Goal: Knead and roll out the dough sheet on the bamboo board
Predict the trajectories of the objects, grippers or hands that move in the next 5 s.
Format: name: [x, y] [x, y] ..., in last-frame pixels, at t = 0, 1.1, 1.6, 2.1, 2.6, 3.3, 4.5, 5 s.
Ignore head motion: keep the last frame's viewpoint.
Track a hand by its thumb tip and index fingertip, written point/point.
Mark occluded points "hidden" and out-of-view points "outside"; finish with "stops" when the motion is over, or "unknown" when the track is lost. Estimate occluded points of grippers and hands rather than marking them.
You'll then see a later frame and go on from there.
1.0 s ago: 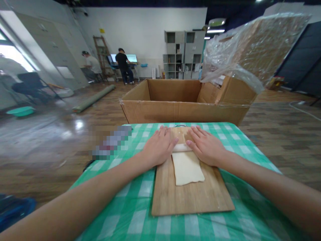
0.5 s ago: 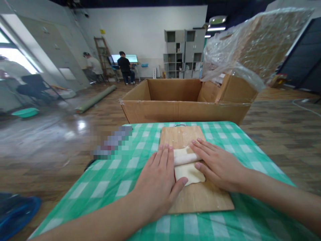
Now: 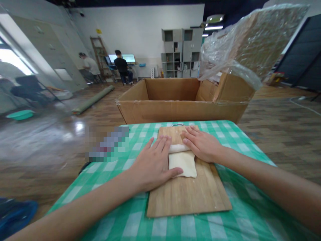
white rolling pin: [178, 148] [180, 150] [179, 162] [181, 166] [183, 151] [183, 159] [183, 151] [183, 160]
left hand: [183, 167]/[172, 142] [175, 148]/[173, 138] [170, 184]/[171, 161] [173, 179]/[174, 160] [174, 147]/[174, 139] [179, 168]/[173, 148] [180, 153]/[173, 144] [179, 164]/[173, 148]
right hand: [184, 142]/[182, 135] [187, 154]/[189, 139] [190, 176]/[186, 154] [198, 165]/[194, 159] [190, 145]/[190, 136] [194, 161]/[193, 145] [192, 151]/[190, 141] [194, 164]/[192, 147]

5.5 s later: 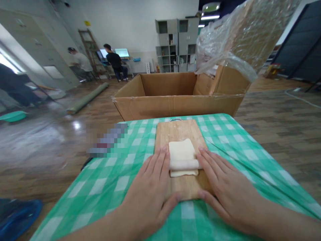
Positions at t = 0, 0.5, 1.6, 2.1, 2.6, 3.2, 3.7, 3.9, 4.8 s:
white rolling pin: [184, 165] [181, 147] [182, 155] [185, 181] [183, 173] [185, 175] [183, 162] [183, 162] [190, 124]
left hand: [181, 193]/[173, 156] [177, 143]/[171, 139] [178, 156]/[170, 144] [182, 236]/[176, 181] [182, 183]/[174, 153] [184, 198]/[175, 160] [180, 159]/[172, 142] [180, 159]/[171, 142] [167, 138]/[166, 137]
right hand: [198, 191]/[194, 155] [187, 143]/[187, 137] [191, 153]/[191, 141] outside/[205, 185] [193, 178]/[191, 153] [196, 194]/[192, 158] [187, 155]/[187, 140] [186, 156]/[188, 138] [199, 145]/[200, 146]

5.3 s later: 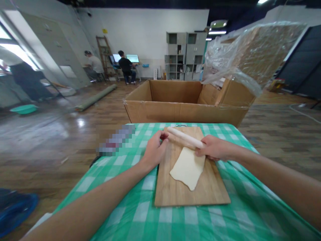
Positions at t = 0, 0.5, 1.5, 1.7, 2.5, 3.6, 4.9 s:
white rolling pin: [187, 139] [197, 159] [187, 155] [192, 167] [189, 158] [188, 158] [192, 163]
left hand: [167, 139]/[169, 138] [177, 148]/[181, 145] [183, 148]/[178, 145] [190, 173]/[181, 152] [186, 156]/[179, 144] [192, 166]/[179, 144] [195, 181]/[183, 153]
right hand: [197, 155]/[203, 154] [207, 179]/[214, 181] [191, 146]/[189, 144] [199, 170]/[195, 153] [193, 155]/[190, 144] [194, 158]/[192, 142] [197, 174]/[194, 150]

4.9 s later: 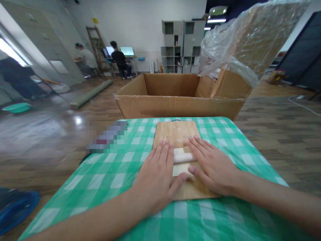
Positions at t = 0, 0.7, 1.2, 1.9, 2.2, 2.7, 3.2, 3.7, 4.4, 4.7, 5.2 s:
white rolling pin: [183, 158] [180, 153] [188, 177] [183, 181] [182, 185] [182, 188] [181, 171] [178, 150] [180, 159] [178, 144] [180, 155]
pale dough sheet: [184, 165] [186, 166] [185, 160] [186, 162] [186, 162] [186, 135] [183, 156] [181, 160] [181, 158] [182, 159] [182, 160]
left hand: [186, 176]/[175, 148] [183, 159]/[175, 145] [189, 240]/[181, 186] [176, 156]/[176, 149] [181, 163]/[176, 150] [177, 141]/[176, 145] [167, 174]/[170, 159] [171, 139]/[168, 137] [178, 164]/[170, 145] unknown
right hand: [188, 169]/[187, 145] [186, 152]/[185, 140] [206, 235]/[199, 180] [210, 205]/[199, 179] [210, 189]/[206, 185] [208, 191]/[207, 190] [206, 175]/[205, 177] [185, 143]/[184, 134] [188, 169]/[188, 145] [182, 137]/[179, 133] [185, 154]/[187, 139]

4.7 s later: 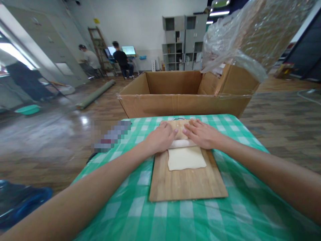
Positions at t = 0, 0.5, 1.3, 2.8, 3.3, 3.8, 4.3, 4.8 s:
white rolling pin: [182, 143] [184, 154] [182, 144] [186, 160] [181, 139] [183, 166] [184, 147] [185, 171]
right hand: [186, 136]/[182, 131] [189, 153]/[190, 137] [184, 138]/[186, 134] [194, 175]/[192, 148] [183, 133]/[180, 129] [198, 197]/[193, 160] [187, 142]/[183, 135] [196, 207]/[193, 163]

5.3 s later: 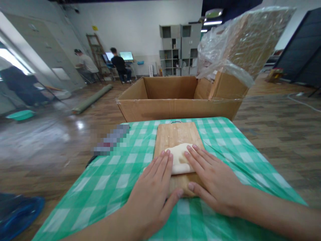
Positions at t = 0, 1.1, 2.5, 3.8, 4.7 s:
white rolling pin: [181, 169] [183, 172] [180, 146] [178, 150] [182, 130]
left hand: [180, 192]/[176, 158] [183, 204]/[176, 166] [179, 139]/[176, 132] [174, 153]/[179, 142] [191, 195]/[197, 162]
right hand: [189, 187]/[184, 155] [191, 194]/[188, 159] [182, 140]/[182, 137] [181, 153]/[180, 140] [193, 140]/[193, 140]

